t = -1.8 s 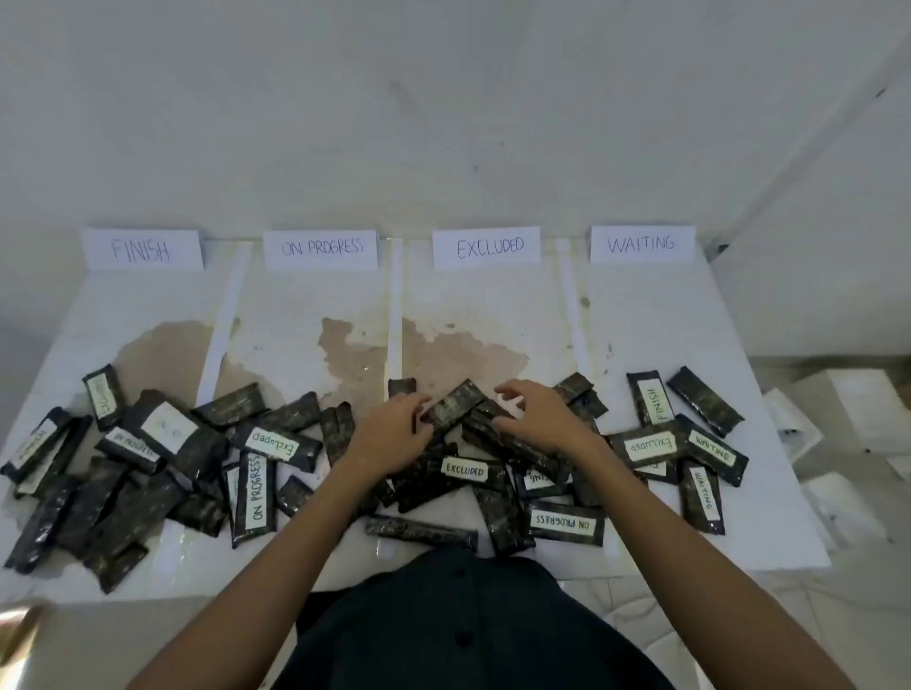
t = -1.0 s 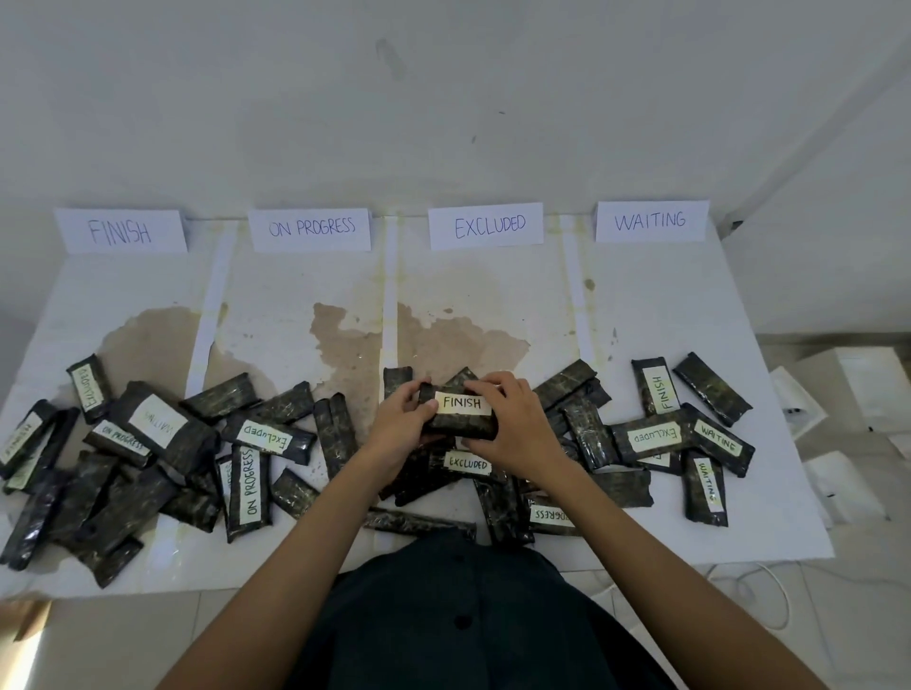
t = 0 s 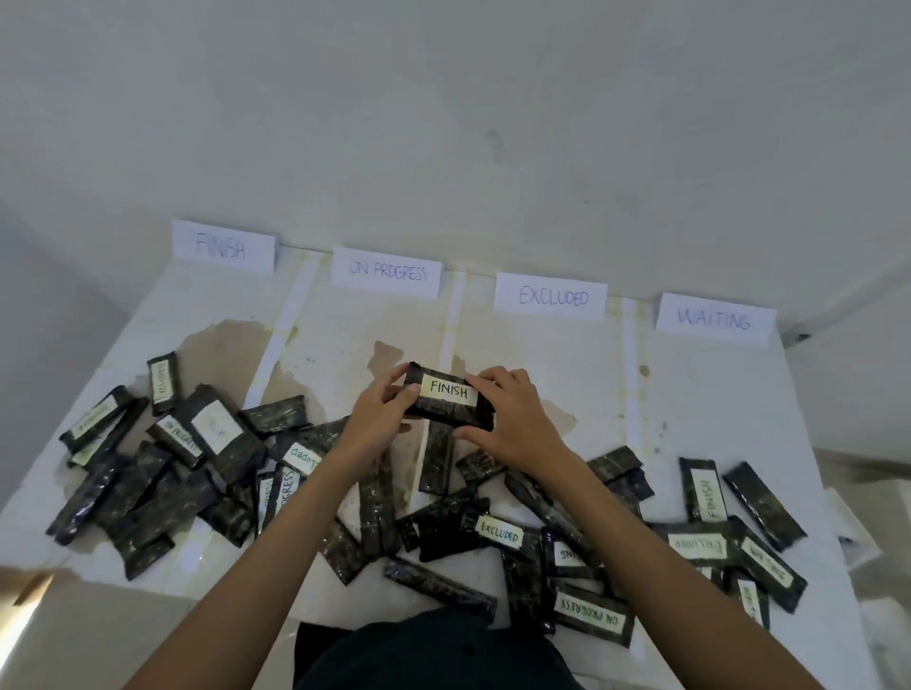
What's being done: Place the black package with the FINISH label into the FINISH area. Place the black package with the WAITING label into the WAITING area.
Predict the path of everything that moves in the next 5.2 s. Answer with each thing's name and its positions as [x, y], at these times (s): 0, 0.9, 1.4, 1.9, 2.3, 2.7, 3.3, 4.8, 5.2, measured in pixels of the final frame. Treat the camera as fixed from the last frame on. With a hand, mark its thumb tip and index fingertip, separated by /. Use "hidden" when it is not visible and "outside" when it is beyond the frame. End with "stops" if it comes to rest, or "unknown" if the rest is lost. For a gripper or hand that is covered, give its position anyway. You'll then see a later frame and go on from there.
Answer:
black package with FINISH label: [447, 396] [257, 312] [239, 296] stops
large black package with WAITING label: [221, 431] [221, 431] [221, 431] [221, 431] [215, 425] [224, 416] [400, 423] [673, 356] [682, 358]
left hand: [413, 380]/[410, 359] [209, 320]/[200, 297] [210, 314]/[199, 293] [216, 347]/[216, 328] [192, 437]/[182, 426] [208, 430]/[203, 412] [385, 414]/[400, 387] [602, 371]/[606, 340] [589, 415]/[593, 380]
right hand: [452, 428]/[469, 373] [261, 332]/[279, 298] [241, 311]/[258, 285] [235, 329]/[242, 297] [225, 437]/[241, 410] [222, 449]/[237, 426] [423, 431]/[404, 377] [695, 384]/[702, 341] [675, 440]/[667, 394]

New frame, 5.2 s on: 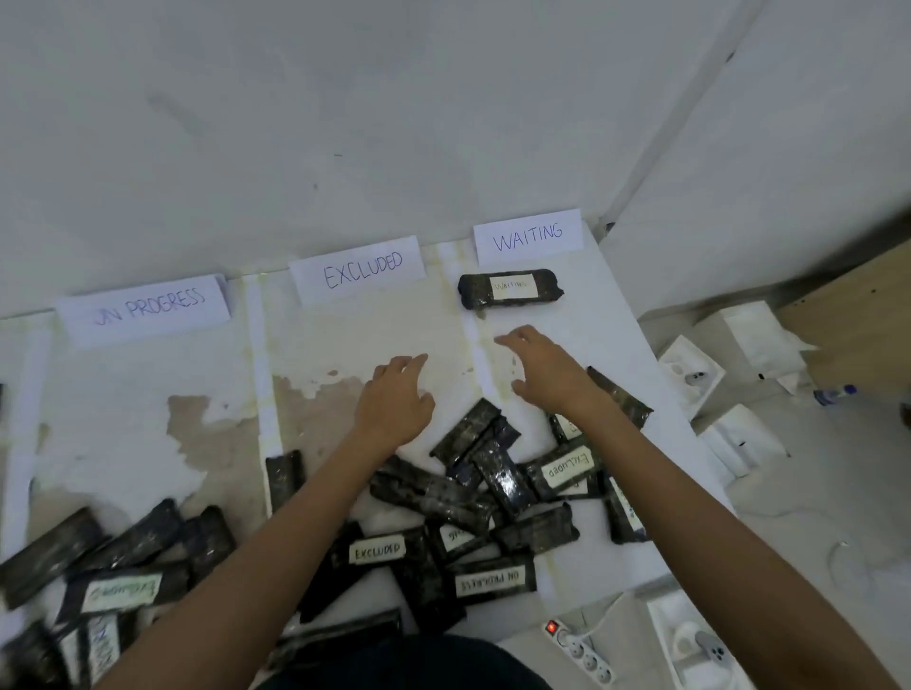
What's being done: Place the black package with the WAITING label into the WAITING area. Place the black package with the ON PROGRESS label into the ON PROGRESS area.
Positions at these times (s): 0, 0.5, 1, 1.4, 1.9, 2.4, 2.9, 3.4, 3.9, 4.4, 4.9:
black package with ON PROGRESS label: [465, 431] [465, 431] [465, 431] [484, 425] [468, 405] [406, 412] [288, 401] [207, 354] [202, 349] [191, 350] [191, 350]
slim black package with FINISH label: [285, 481] [285, 481] [285, 481] [285, 481] [285, 481] [285, 481] [285, 481] [285, 481] [285, 481] [285, 481] [283, 520]
left hand: [426, 391]/[421, 351] [417, 491]/[412, 447] [464, 434]/[450, 391] [466, 433]/[467, 407] [444, 398]/[430, 389] [410, 429]/[383, 390] [265, 428]/[273, 382] [173, 367]/[193, 337] [173, 366]/[187, 326] [213, 448]/[216, 416] [236, 530]/[241, 497]
right hand: [516, 380]/[497, 337] [496, 484]/[484, 440] [507, 359]/[497, 329] [507, 422]/[485, 406] [490, 430]/[483, 403] [409, 430]/[411, 423] [323, 408]/[330, 393] [263, 373]/[267, 353] [254, 373]/[252, 355] [268, 438]/[248, 430] [296, 482]/[272, 480]

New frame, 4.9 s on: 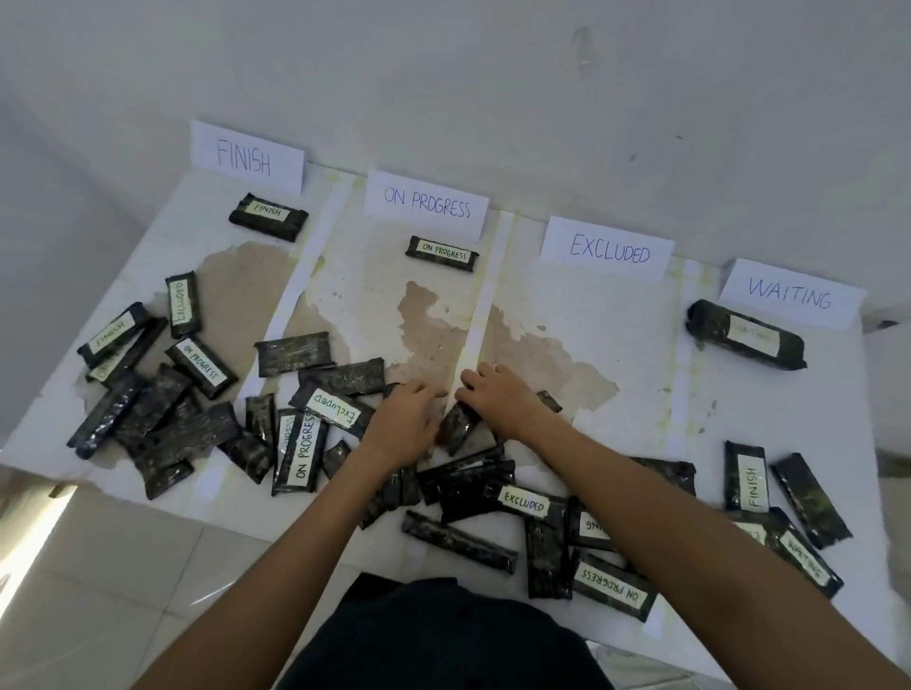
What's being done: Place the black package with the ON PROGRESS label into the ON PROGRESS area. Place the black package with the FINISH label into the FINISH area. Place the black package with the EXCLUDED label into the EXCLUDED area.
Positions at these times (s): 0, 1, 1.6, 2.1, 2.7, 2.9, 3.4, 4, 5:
slim black package with FINISH label: [457, 425] [445, 373] [371, 368] [231, 282] [194, 219] [201, 211] [219, 203] [207, 198] [207, 198]
left hand: [435, 412]/[444, 388] [460, 386]/[451, 377] [370, 395]/[365, 347] [197, 293]/[221, 257] [165, 224]/[187, 199] [177, 215]/[194, 191] [194, 208]/[214, 183] [224, 291]/[236, 265] [234, 324]/[253, 330]
right hand: [484, 401]/[465, 389] [446, 407]/[460, 391] [415, 372]/[417, 347] [307, 323]/[304, 298] [271, 260]/[265, 241] [262, 245]/[262, 216] [274, 247]/[279, 217] [258, 306]/[250, 277] [299, 338]/[284, 324]

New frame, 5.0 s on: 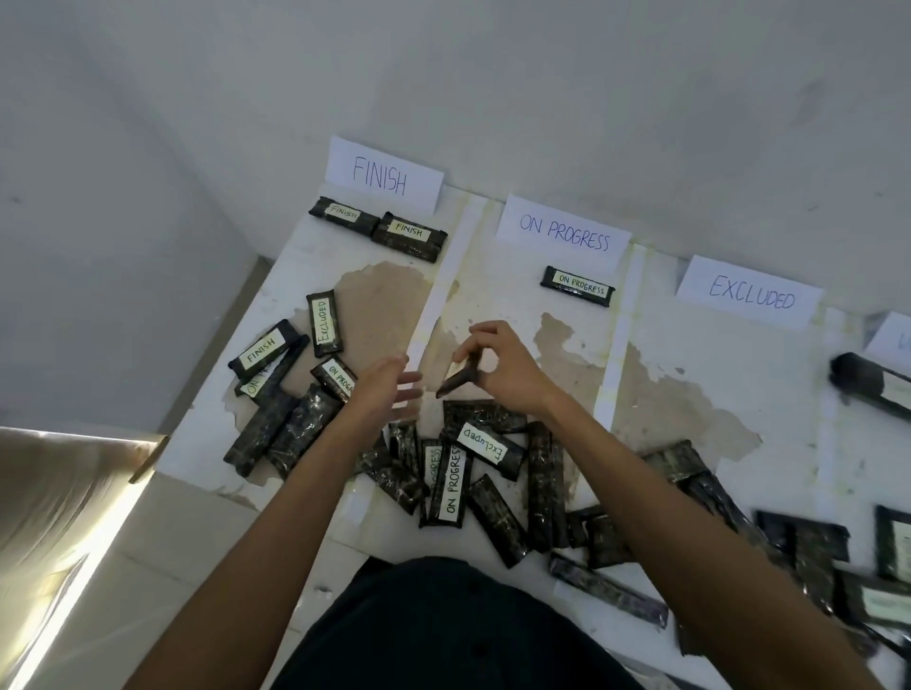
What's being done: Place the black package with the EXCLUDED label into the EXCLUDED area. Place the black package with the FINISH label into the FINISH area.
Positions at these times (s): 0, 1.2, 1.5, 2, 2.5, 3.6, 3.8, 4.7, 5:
black package with EXCLUDED label: [460, 378] [579, 379] [653, 362] [667, 317] [677, 322] stops
black package with FINISH label: [669, 464] [669, 464] [669, 464] [669, 464] [669, 464] [723, 446] [734, 454] [595, 404] [520, 385]
left hand: [405, 357]/[413, 361] [561, 363]/[558, 352] [619, 336]/[609, 322] [628, 319]/[623, 292] [647, 339]/[647, 310] [685, 461]/[679, 438] [701, 464]/[703, 454] [582, 401]/[561, 369] [511, 404]/[521, 356]
right hand: [467, 375]/[457, 361] [587, 405]/[591, 351] [670, 387]/[674, 342] [693, 330]/[689, 299] [691, 353]/[687, 314] [717, 447]/[719, 429] [729, 453]/[724, 437] [601, 432]/[607, 372] [528, 406]/[531, 337]

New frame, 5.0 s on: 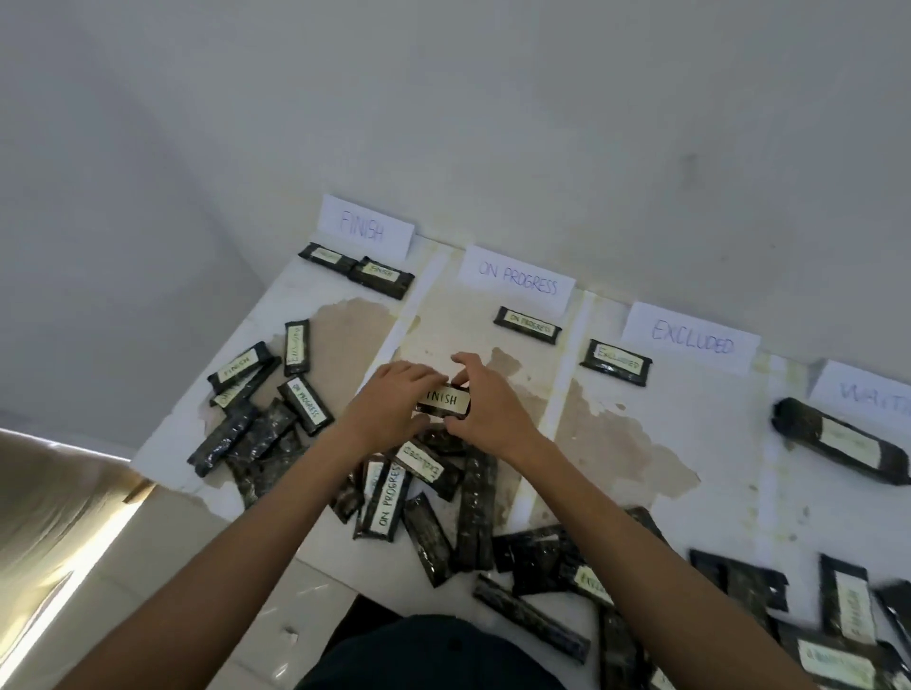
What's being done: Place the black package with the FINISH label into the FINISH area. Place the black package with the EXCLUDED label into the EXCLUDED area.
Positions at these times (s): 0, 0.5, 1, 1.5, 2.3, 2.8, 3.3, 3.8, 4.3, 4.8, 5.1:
black package with FINISH label: [438, 398] [372, 325] [374, 306] [368, 301] stops
black package with EXCLUDED label: [296, 347] [296, 347] [296, 347] [296, 347] [296, 347] [293, 372] [316, 355] [385, 382] [530, 416] [668, 404] [681, 390]
left hand: [432, 417]/[445, 374] [352, 337]/[370, 311] [353, 308]/[372, 289] [296, 340]/[309, 319] [220, 419]/[228, 379] [222, 426]/[215, 389] [286, 386]/[288, 371] [353, 387]/[363, 377] [492, 398]/[498, 383] [595, 393]/[600, 374] [615, 395]/[620, 375]
right hand: [443, 417]/[450, 356] [412, 352]/[421, 319] [412, 352]/[419, 328] [340, 360]/[340, 338] [301, 399]/[294, 376] [292, 381]/[306, 359] [309, 367]/[312, 361] [388, 392]/[405, 349] [536, 434]/[544, 401] [679, 419]/[686, 398] [694, 402]/[702, 386]

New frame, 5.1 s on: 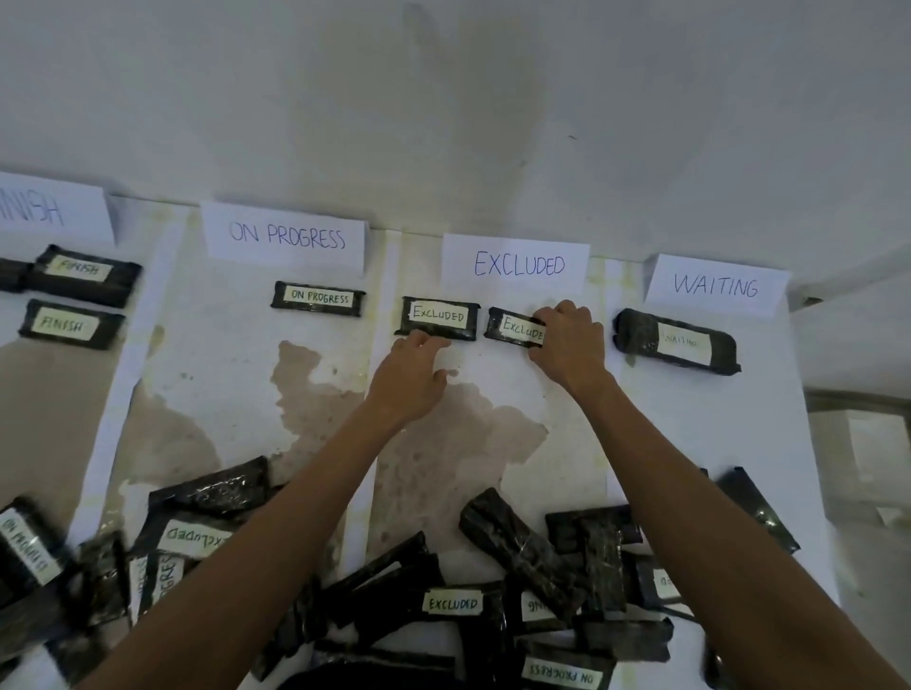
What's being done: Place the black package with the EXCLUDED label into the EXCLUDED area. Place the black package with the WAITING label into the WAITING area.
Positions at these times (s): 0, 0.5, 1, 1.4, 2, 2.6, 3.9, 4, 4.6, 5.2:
long black package with WAITING label: [306, 612] [306, 612] [306, 612] [272, 598] [283, 574] [325, 555] [691, 427] [701, 415] [702, 379] [715, 383]
left hand: [440, 367]/[444, 336] [426, 372]/[434, 347] [288, 488]/[296, 459] [254, 558]/[262, 518] [279, 570]/[285, 540] [309, 541]/[310, 507] [638, 431]/[606, 405] [634, 415]/[602, 381] [658, 380]/[638, 337] [667, 390]/[658, 350]
right hand: [532, 345]/[539, 321] [527, 353]/[523, 309] [394, 479]/[379, 431] [270, 563]/[303, 490] [315, 543]/[295, 509] [372, 488]/[368, 467] [692, 454]/[691, 407] [712, 440]/[705, 396] [710, 409]/[692, 371] [724, 412]/[709, 365]

